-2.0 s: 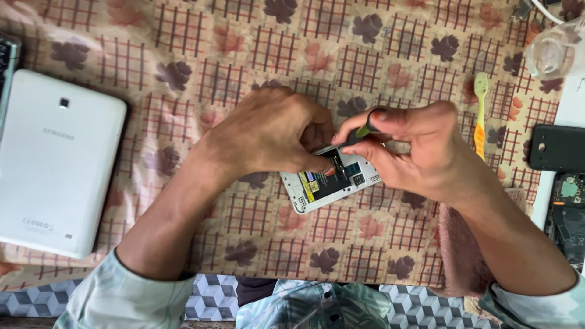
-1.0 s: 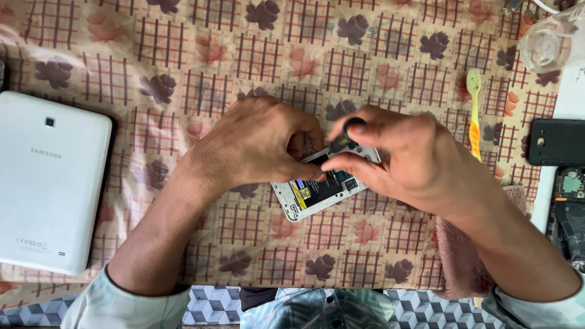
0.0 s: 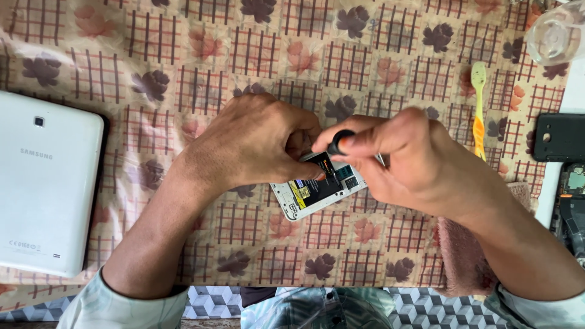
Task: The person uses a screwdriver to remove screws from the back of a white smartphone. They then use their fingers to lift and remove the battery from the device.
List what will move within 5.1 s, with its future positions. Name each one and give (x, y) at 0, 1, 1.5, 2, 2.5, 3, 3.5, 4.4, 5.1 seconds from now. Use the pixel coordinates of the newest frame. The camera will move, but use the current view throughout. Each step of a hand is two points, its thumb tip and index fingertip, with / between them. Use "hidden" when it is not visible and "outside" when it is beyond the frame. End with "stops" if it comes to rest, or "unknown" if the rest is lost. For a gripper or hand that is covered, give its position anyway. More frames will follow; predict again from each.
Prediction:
black and green screwdriver: (335, 146) (337, 140) (340, 133) (340, 123) (339, 138) (339, 124) (338, 130) stops
left hand: (304, 178)/(293, 156) (305, 177)/(292, 156) (303, 175)/(292, 157) (306, 177)/(304, 152) (305, 177)/(296, 155) (303, 179)/(302, 153) (307, 179)/(298, 151) (304, 179)/(289, 155) (308, 178)/(303, 150)
right hand: (336, 151)/(346, 152) (334, 161)/(338, 143) (339, 149)/(338, 136) (342, 144)/(371, 94) (339, 165)/(353, 140) (341, 145)/(354, 90) (336, 152)/(351, 108) (336, 148)/(357, 118) (337, 161)/(365, 114)

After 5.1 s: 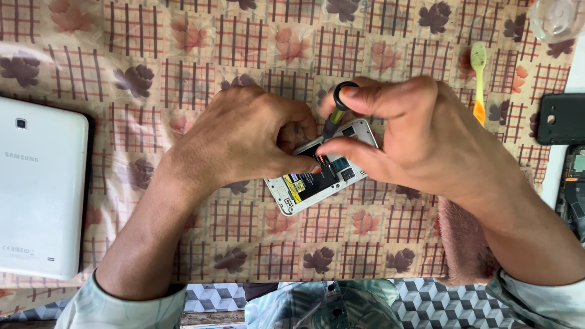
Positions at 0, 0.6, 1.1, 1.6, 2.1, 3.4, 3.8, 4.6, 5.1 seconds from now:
black and green screwdriver: (335, 119) (323, 110) (329, 118) (318, 127) (322, 125) (321, 123) (323, 123) (327, 115) (322, 123)
left hand: (304, 171)/(298, 141) (300, 168)/(282, 147) (296, 169)/(290, 146) (295, 165)/(284, 143) (295, 165)/(284, 144) (300, 165)/(293, 139) (301, 164)/(295, 137) (300, 165)/(297, 140) (300, 166)/(291, 140)
right hand: (332, 152)/(358, 101) (320, 126)/(329, 80) (331, 142)/(356, 104) (322, 145)/(350, 117) (325, 143)/(356, 110) (322, 144)/(357, 111) (321, 142)/(357, 113) (329, 149)/(360, 103) (326, 147)/(356, 108)

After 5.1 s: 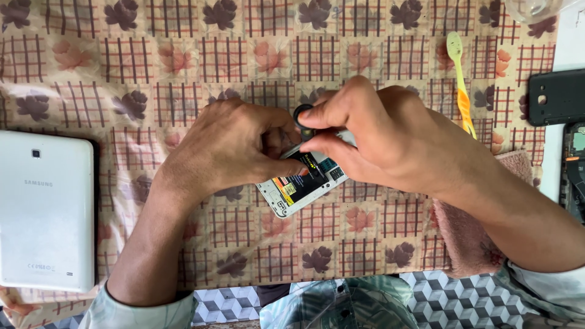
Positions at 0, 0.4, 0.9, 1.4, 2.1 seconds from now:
black and green screwdriver: (305, 127) (311, 125) (291, 137) (283, 131) (253, 137)
left hand: (295, 170)/(283, 146) (297, 169)/(289, 145) (294, 169)/(277, 152) (285, 172)/(273, 151) (275, 173)/(280, 143)
right hand: (314, 150)/(335, 110) (314, 152)/(342, 112) (297, 153)/(319, 125) (298, 148)/(305, 120) (284, 158)/(273, 137)

